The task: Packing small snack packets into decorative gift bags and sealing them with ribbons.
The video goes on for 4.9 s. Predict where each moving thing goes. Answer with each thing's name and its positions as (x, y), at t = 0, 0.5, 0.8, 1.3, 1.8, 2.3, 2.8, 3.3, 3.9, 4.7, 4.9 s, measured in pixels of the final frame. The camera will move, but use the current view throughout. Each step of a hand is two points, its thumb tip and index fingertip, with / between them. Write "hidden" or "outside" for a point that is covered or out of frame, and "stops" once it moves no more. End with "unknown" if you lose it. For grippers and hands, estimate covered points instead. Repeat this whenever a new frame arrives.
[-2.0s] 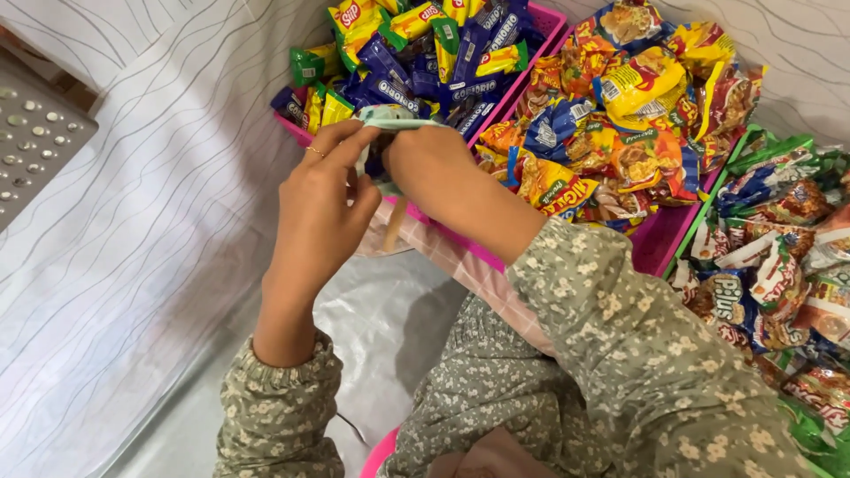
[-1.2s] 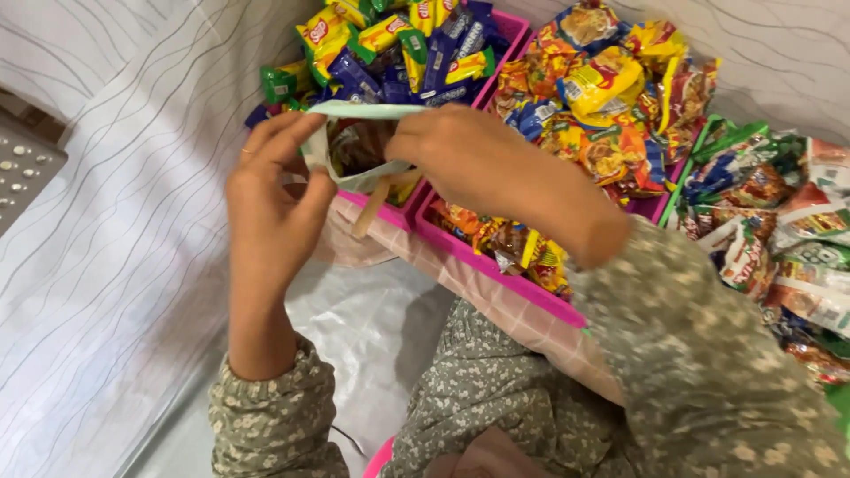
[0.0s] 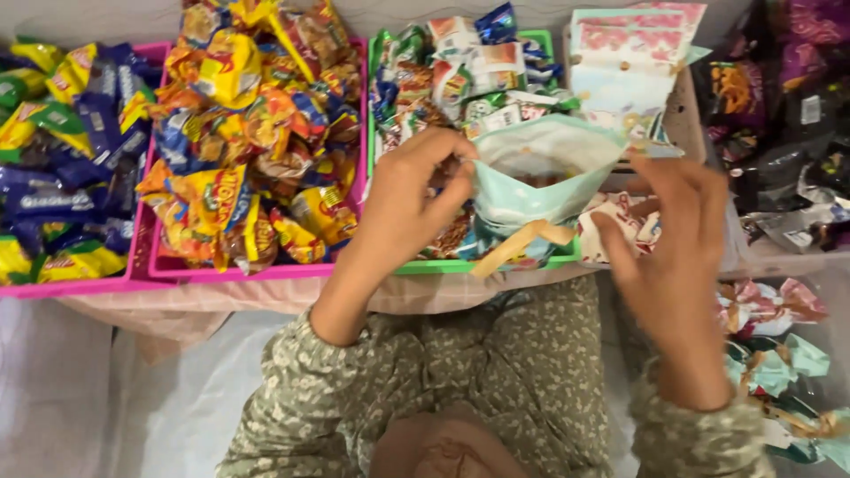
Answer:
mint green drawstring gift bag with gold ribbon: (538, 186) (534, 189) (535, 176) (531, 200) (530, 216) (532, 223) (538, 212) (532, 212) (536, 216) (530, 207) (528, 204)
red and white paper gift tag: hidden hidden hidden hidden hidden hidden hidden hidden (690, 226) (538, 258) (537, 253)
left hand: (467, 176)/(472, 162) (465, 181)/(476, 156) (520, 256)/(543, 256) (534, 238)/(557, 254) (530, 230)/(546, 247) (528, 230)/(542, 241) (529, 246)/(551, 232) (524, 245)/(539, 246) (545, 256)/(551, 246) (538, 264)/(528, 251) (539, 269)/(531, 244)
right hand: (599, 213)/(637, 155) (540, 257)/(532, 238) (549, 257)/(540, 254) (530, 323)/(531, 313) (521, 360)/(507, 366) (529, 387)/(528, 379) (718, 219)/(709, 205) (698, 189)/(702, 189) (707, 229)/(720, 210) (539, 247)/(548, 240) (544, 243)/(556, 238)

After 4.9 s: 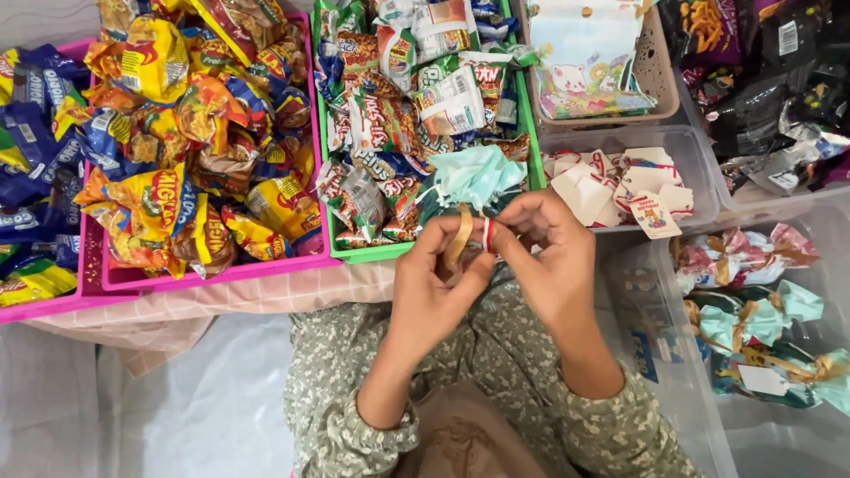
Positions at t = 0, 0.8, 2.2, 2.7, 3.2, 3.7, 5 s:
mint green drawstring gift bag with gold ribbon: (471, 186) (472, 170) (482, 186) (481, 177) (485, 198) (486, 200) (479, 191)
red and white paper gift tag: (489, 239) (484, 248) (483, 248) (483, 248) (476, 264) (479, 267) (484, 250)
left hand: (490, 258)/(478, 231) (474, 229)/(478, 220) (460, 220)/(465, 214) (440, 220)/(465, 225) (468, 241)/(474, 236) (480, 242)/(466, 228) (468, 219)/(474, 219)
right hand: (495, 227)/(506, 220) (499, 251)/(504, 219) (526, 285)/(512, 261) (527, 261)/(523, 265) (500, 236)/(489, 232) (490, 231)/(505, 228) (489, 211)/(481, 206)

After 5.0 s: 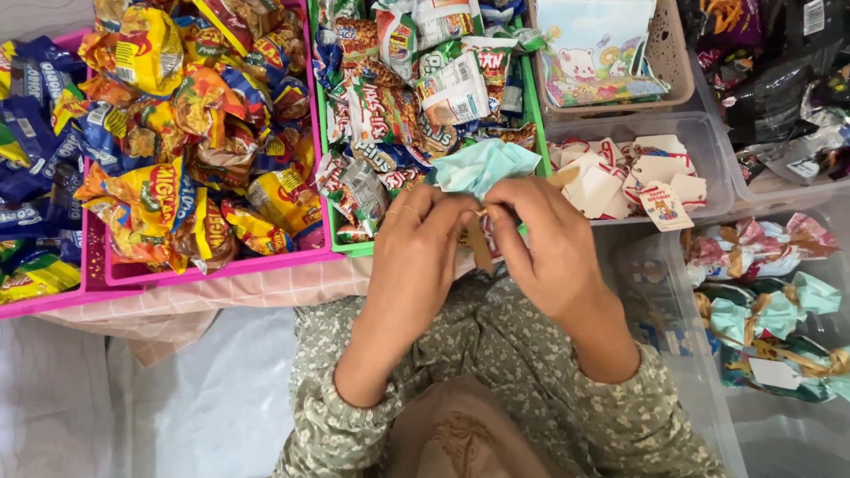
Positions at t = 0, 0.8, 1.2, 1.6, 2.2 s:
red and white paper gift tag: (487, 242) (464, 254) (462, 254) (462, 258) (473, 253)
left hand: (470, 209)/(477, 209) (459, 216)/(475, 219) (459, 217)/(477, 220) (459, 216)/(475, 219) (445, 209)/(448, 199)
right hand: (492, 200)/(484, 196) (484, 233)/(486, 226) (491, 228)/(498, 227) (487, 229)/(490, 229) (499, 226)/(507, 235)

